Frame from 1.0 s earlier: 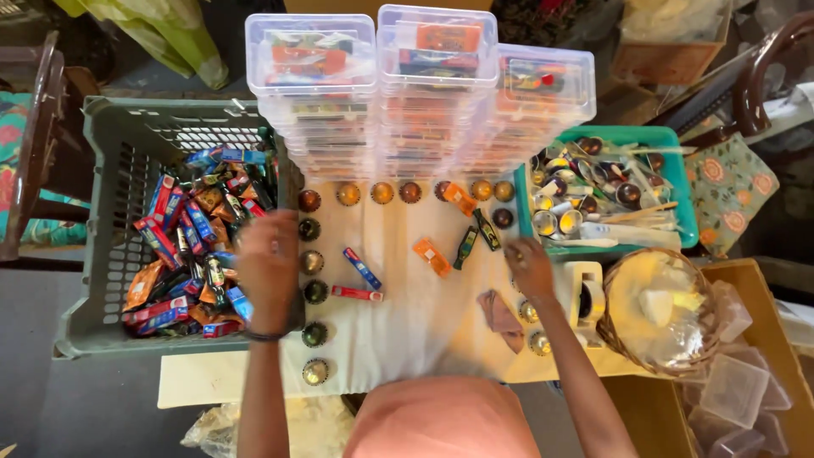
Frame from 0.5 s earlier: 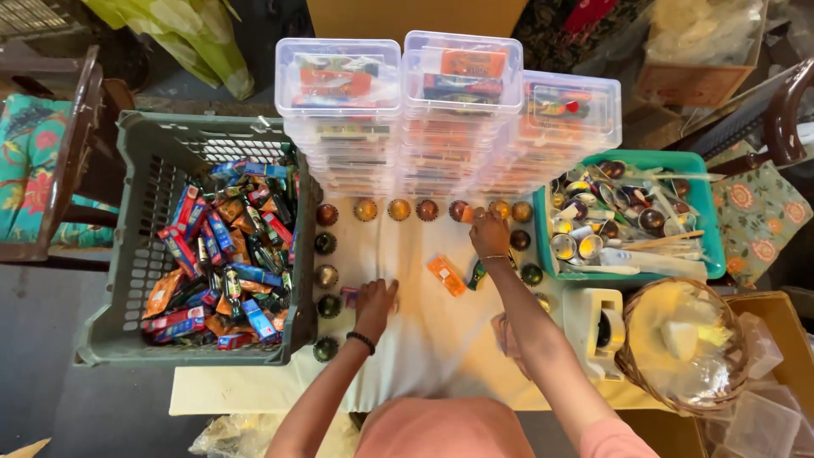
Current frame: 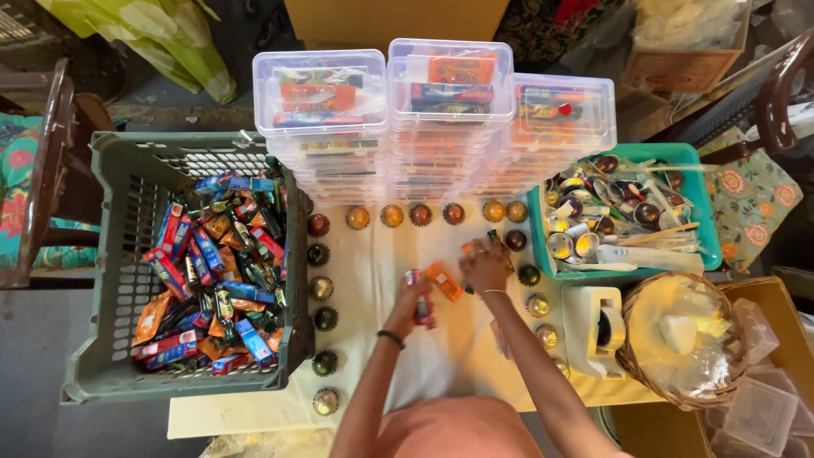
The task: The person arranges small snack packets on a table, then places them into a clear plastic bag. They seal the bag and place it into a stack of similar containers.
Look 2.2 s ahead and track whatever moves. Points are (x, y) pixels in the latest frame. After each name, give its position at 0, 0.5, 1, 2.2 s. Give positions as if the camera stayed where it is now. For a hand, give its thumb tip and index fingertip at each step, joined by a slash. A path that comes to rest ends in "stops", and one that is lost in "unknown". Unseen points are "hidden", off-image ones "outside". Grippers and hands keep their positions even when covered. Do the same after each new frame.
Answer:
blue snack packet: (413, 282) (431, 294) (373, 280) (366, 277)
red snack packet: (424, 309) (420, 312) (370, 294) (365, 300)
orange snack packet with white label: (444, 281) (428, 280) (372, 254) (363, 253)
orange snack packet: (472, 249) (438, 270) (380, 253) (367, 237)
dark green and yellow snack packet: (500, 249) (453, 260) (391, 251) (382, 277)
left hand: (427, 281)/(423, 282) (424, 289)/(424, 277) (374, 251)/(373, 241) (375, 292)/(358, 261)
right hand: (462, 260)/(475, 241) (439, 286)/(446, 261) (383, 270)/(378, 247) (381, 248)/(383, 219)

